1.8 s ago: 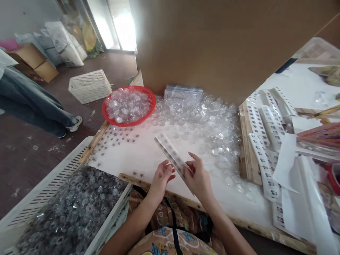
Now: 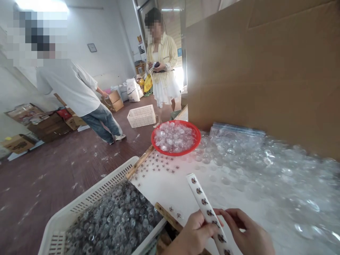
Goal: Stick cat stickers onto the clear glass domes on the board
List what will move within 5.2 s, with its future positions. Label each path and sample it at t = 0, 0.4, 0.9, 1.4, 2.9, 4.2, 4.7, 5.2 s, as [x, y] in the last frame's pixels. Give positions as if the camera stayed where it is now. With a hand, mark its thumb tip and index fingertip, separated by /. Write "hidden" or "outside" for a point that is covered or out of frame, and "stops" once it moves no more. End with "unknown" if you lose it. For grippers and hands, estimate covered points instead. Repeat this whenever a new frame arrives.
white cat sticker strip: [210, 215] [206, 216] [204, 222] [180, 203] [171, 220] [168, 214] [170, 216] [171, 216]
clear glass dome: hidden hidden hidden hidden [207, 211] [190, 201] stops
left hand: [222, 227]/[226, 219] [216, 225]/[220, 219] [211, 228]/[217, 225] [189, 210]/[190, 204] [181, 223]/[184, 223] [183, 218]/[186, 217] [180, 217]/[182, 217] [182, 218]/[183, 218]
right hand: [222, 212]/[223, 217] [223, 212]/[225, 216] [221, 213]/[224, 216] [208, 226]/[213, 203] [208, 208]/[205, 208] [196, 228]/[191, 225] [216, 218]/[218, 222] [215, 226]/[213, 226]

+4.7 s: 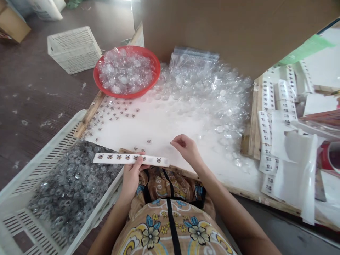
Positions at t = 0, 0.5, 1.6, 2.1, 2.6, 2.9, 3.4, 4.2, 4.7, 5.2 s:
white cat sticker strip: [131, 159] [132, 159] [134, 157] [135, 159] [136, 157] [137, 157] [131, 160] [143, 155] stops
clear glass dome: hidden [166, 149] [153, 147] stops
clear glass dome: hidden hidden hidden hidden hidden [180, 144] [170, 147] stops
left hand: [141, 157]/[143, 155] [142, 157]/[144, 156] [144, 154]/[145, 153] [145, 155]/[146, 153] [146, 155]/[147, 153] [146, 155]/[148, 152] [144, 156]/[144, 154] [146, 152]/[153, 148] stops
right hand: [170, 145]/[171, 147] [169, 149]/[167, 150] [177, 146]/[173, 148] [169, 155]/[167, 157] [177, 144]/[176, 144] [174, 143]/[172, 140] [185, 139]/[180, 135] [163, 153]/[161, 155] [184, 143]/[184, 144] [175, 143]/[173, 137]

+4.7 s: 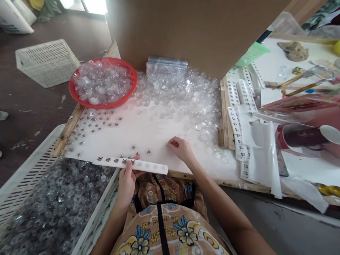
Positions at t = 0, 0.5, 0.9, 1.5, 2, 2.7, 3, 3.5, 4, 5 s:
white cat sticker strip: [130, 164] [129, 164] [123, 168] [133, 165] [136, 167] [135, 168] [132, 169] [139, 164] [142, 166] [142, 167]
left hand: [130, 160]/[138, 157] [130, 160]/[138, 157] [123, 163]/[131, 160] [133, 163]/[137, 155] [132, 163]/[138, 160] [131, 163]/[137, 161] [128, 164]/[134, 162] [138, 163]/[142, 161] [148, 167]/[147, 159] [148, 168]/[146, 159]
right hand: [168, 145]/[169, 146] [160, 146]/[158, 141] [159, 140]/[153, 137] [140, 165]/[138, 166] [166, 144]/[166, 145] [154, 146]/[150, 142] [151, 141]/[146, 140] [143, 158]/[138, 156] [157, 145]/[158, 146] [156, 138]/[152, 134]

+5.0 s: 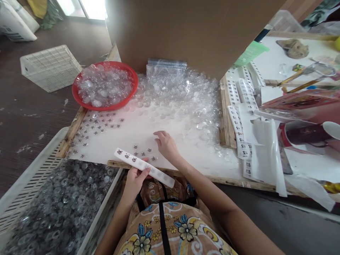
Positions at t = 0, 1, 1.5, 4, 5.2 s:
white cat sticker strip: [144, 167] [146, 166] [145, 165] [150, 161] [156, 164]
left hand: [150, 167]/[149, 160] [154, 168]/[150, 169] [155, 169]/[152, 171] [163, 167]/[158, 166] [164, 169]/[162, 171]
right hand: [158, 139]/[153, 135] [141, 159]/[140, 158] [144, 161]/[143, 161] [161, 149]/[163, 142] [150, 152]/[151, 149]

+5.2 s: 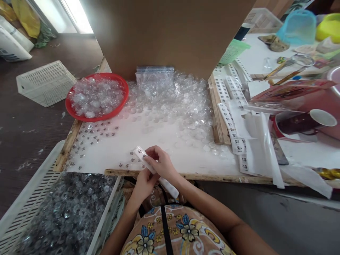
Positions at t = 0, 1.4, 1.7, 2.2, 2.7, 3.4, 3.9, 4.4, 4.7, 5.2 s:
white cat sticker strip: [153, 169] [156, 172] [157, 173] [163, 181] [157, 172] [155, 173] [153, 176] [144, 178] [143, 174] [145, 175]
left hand: [161, 173]/[159, 176] [162, 172]/[160, 175] [162, 171]/[158, 176] [162, 171]/[157, 176] [162, 172]/[160, 174] [160, 172]/[159, 176] [158, 177]/[157, 178] [148, 177]/[148, 176] [146, 172]/[146, 171] [147, 172]/[148, 171]
right hand: [145, 158]/[146, 155] [162, 151]/[160, 148] [139, 150]/[140, 150] [139, 150]/[140, 152] [166, 138]/[167, 139] [151, 143]/[149, 139] [140, 162]/[135, 148] [129, 132]/[126, 122] [119, 126]/[116, 119] [143, 131]/[140, 126]

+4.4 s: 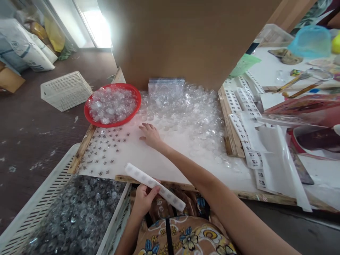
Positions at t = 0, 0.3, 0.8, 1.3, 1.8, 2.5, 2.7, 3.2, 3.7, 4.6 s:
white cat sticker strip: [155, 186] [154, 181] [156, 183] [154, 181] stops
right hand: [139, 138]/[138, 128] [130, 132]/[128, 125] [153, 138]/[150, 133] [169, 141]/[163, 137] [174, 141]/[169, 137] [162, 142]/[157, 139] [161, 138]/[156, 139] [162, 145]/[158, 144] [161, 143]/[158, 144] [164, 162]/[159, 162]

